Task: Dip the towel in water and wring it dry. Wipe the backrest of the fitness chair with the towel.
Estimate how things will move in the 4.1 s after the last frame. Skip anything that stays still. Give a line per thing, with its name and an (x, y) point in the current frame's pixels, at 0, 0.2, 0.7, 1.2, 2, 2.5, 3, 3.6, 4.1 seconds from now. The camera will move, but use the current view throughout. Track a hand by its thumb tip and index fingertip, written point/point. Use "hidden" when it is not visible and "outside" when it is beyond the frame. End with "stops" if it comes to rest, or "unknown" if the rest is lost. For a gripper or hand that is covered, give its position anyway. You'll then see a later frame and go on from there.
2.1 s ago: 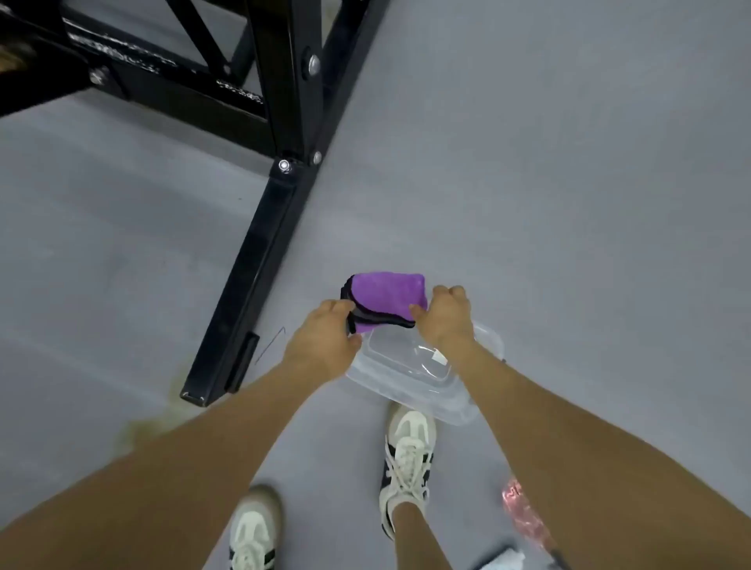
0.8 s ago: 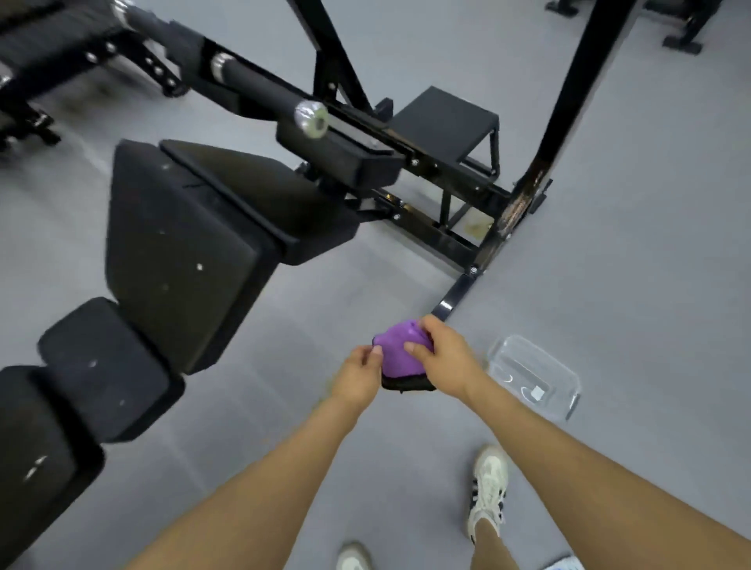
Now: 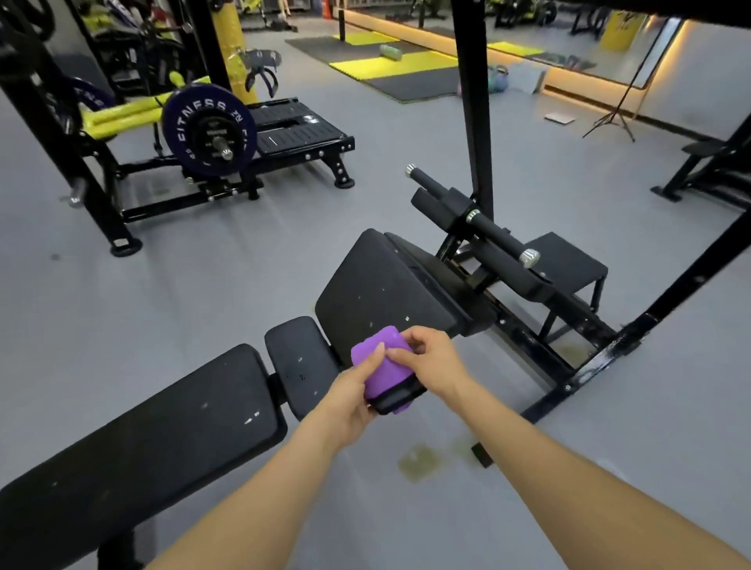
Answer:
purple towel with black trim: (386, 368) (354, 330) (381, 286) (379, 265) (373, 248) (364, 244) (364, 245) (364, 240) (374, 247)
left hand: (388, 346)/(401, 361) (349, 306)/(366, 326) (353, 274)/(355, 278) (347, 284)/(346, 277) (349, 291)/(353, 268) stops
right hand: (385, 349)/(390, 345) (350, 309)/(372, 314) (382, 281)/(386, 280) (390, 279)/(386, 260) (386, 263)/(378, 249) (375, 253)/(368, 241) (377, 254)/(370, 243) (375, 246)/(366, 233) (386, 256)/(376, 242)

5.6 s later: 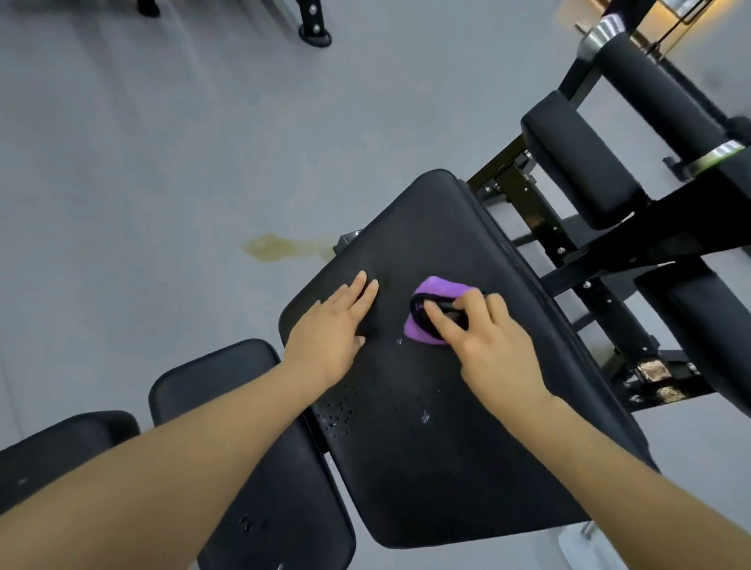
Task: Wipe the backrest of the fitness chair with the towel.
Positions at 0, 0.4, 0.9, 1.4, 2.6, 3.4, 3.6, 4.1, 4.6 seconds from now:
purple towel with black trim: (437, 309) (395, 238) (390, 224) (426, 196) (392, 250) (328, 298) (387, 234) (362, 258) (303, 359)
left hand: (359, 326)/(371, 270) (324, 339)/(324, 285) (322, 339)/(323, 285) (321, 339)/(323, 286) (324, 338)/(323, 286) (267, 377)/(263, 326) (264, 378)/(265, 326) stops
right hand: (478, 348)/(441, 304) (410, 278)/(393, 236) (400, 260)/(384, 223) (441, 232)/(428, 183) (400, 286)/(389, 252) (366, 340)/(344, 307) (418, 266)/(401, 230) (394, 278)/(377, 256) (332, 397)/(312, 375)

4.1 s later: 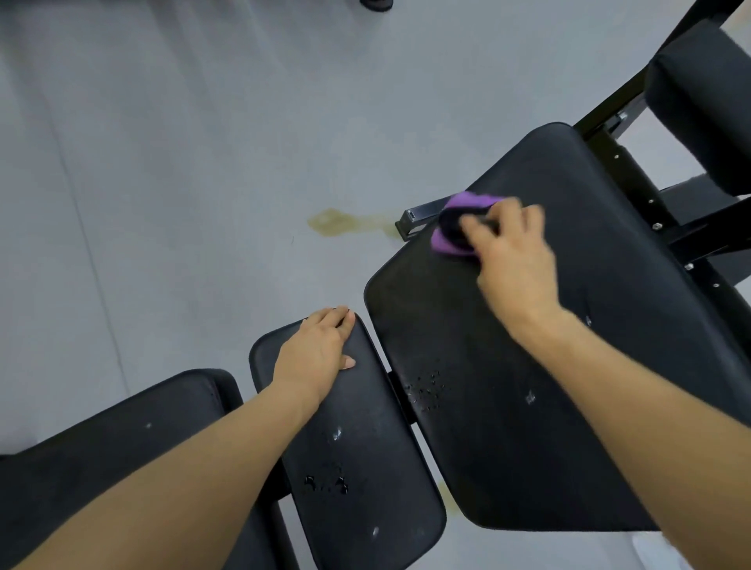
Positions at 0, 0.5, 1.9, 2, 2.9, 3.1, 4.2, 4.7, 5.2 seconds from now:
purple towel with black trim: (465, 223) (392, 329) (418, 257) (426, 290) (544, 212) (534, 221) (519, 285) (549, 240) (577, 183)
left hand: (352, 346)/(354, 296) (350, 348)/(352, 297) (347, 348)/(350, 298) (345, 348)/(350, 299) (467, 300)/(476, 240) (467, 304)/(479, 244) (471, 301)/(490, 242) (469, 302)/(505, 237) (470, 303)/(506, 237)
right hand: (503, 245)/(480, 222) (422, 370)/(402, 347) (465, 296)/(440, 264) (465, 345)/(440, 306) (579, 251)/(563, 208) (566, 272)/(552, 223) (510, 296)/(531, 253) (549, 241)/(570, 201) (582, 178)/(601, 153)

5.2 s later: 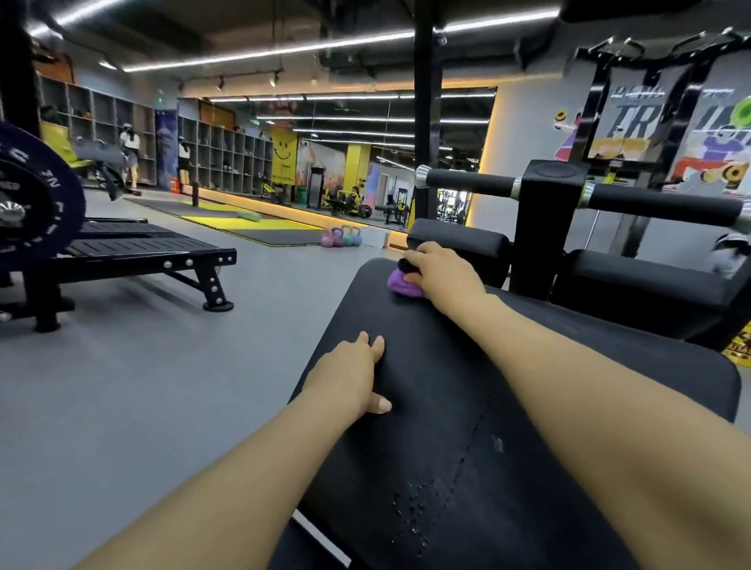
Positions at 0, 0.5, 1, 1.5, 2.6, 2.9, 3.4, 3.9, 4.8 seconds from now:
purple towel with black trim: (407, 277) (420, 274) (451, 288) (470, 297) (485, 289) (432, 346) (426, 368) (400, 402) (390, 373)
left hand: (387, 399)/(383, 326) (386, 399)/(383, 327) (385, 400)/(382, 327) (385, 398)/(381, 327) (387, 397)/(383, 326) (386, 400)/(380, 328) (383, 404)/(370, 341) (363, 452)/(356, 374) (296, 492)/(303, 433)
right hand: (407, 269)/(408, 257) (423, 262)/(424, 255) (455, 275)/(455, 261) (472, 286)/(469, 265) (489, 279)/(498, 272) (433, 356)/(421, 316) (435, 380)/(406, 346) (410, 422)/(371, 380) (404, 404)/(375, 365)

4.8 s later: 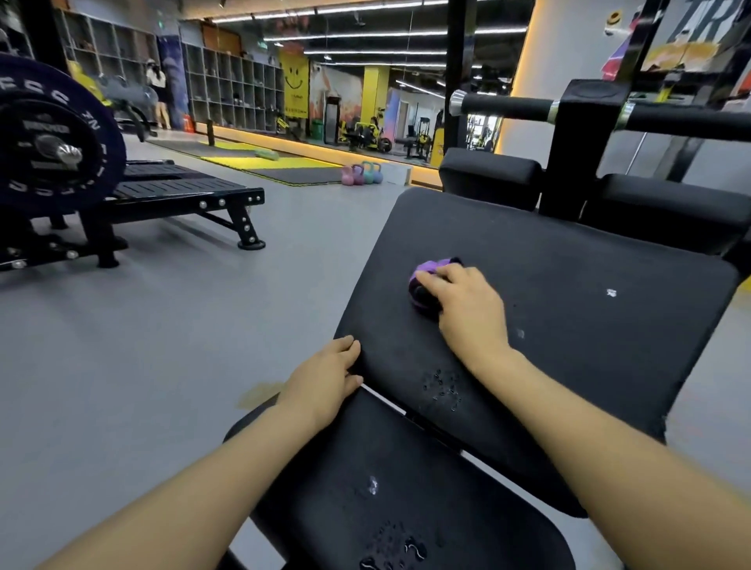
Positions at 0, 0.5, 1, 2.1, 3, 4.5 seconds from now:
purple towel with black trim: (432, 283) (411, 250) (470, 275) (435, 354) (387, 357) (436, 409)
right hand: (444, 308)/(420, 277) (416, 255)/(403, 236) (472, 284)/(461, 260) (424, 393)/(418, 357) (380, 381)/(384, 353) (437, 425)/(433, 409)

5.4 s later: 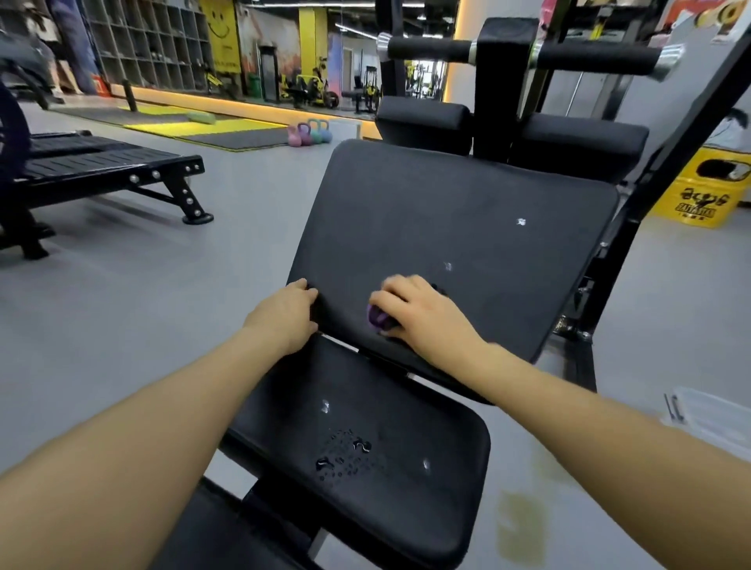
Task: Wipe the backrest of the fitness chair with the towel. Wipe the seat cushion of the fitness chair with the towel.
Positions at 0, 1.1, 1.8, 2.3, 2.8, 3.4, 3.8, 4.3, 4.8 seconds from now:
purple towel with black trim: (386, 314) (465, 273) (487, 218) (480, 229) (467, 187) (435, 153) (509, 164) (552, 183) (568, 179)
left hand: (312, 317)/(312, 288) (466, 288)/(472, 236) (491, 205)/(480, 174) (485, 231)/(466, 222) (478, 188)/(458, 180) (444, 156)/(426, 148) (518, 163)/(502, 151) (572, 183)/(554, 170) (586, 185)/(566, 174)
right hand: (385, 329)/(379, 306) (515, 220)/(523, 198) (506, 231)/(520, 202) (505, 232)/(518, 206) (510, 229)/(518, 209) (509, 228)/(517, 208) (513, 227)/(523, 205) (578, 206)/(577, 201) (603, 201)/(612, 189)

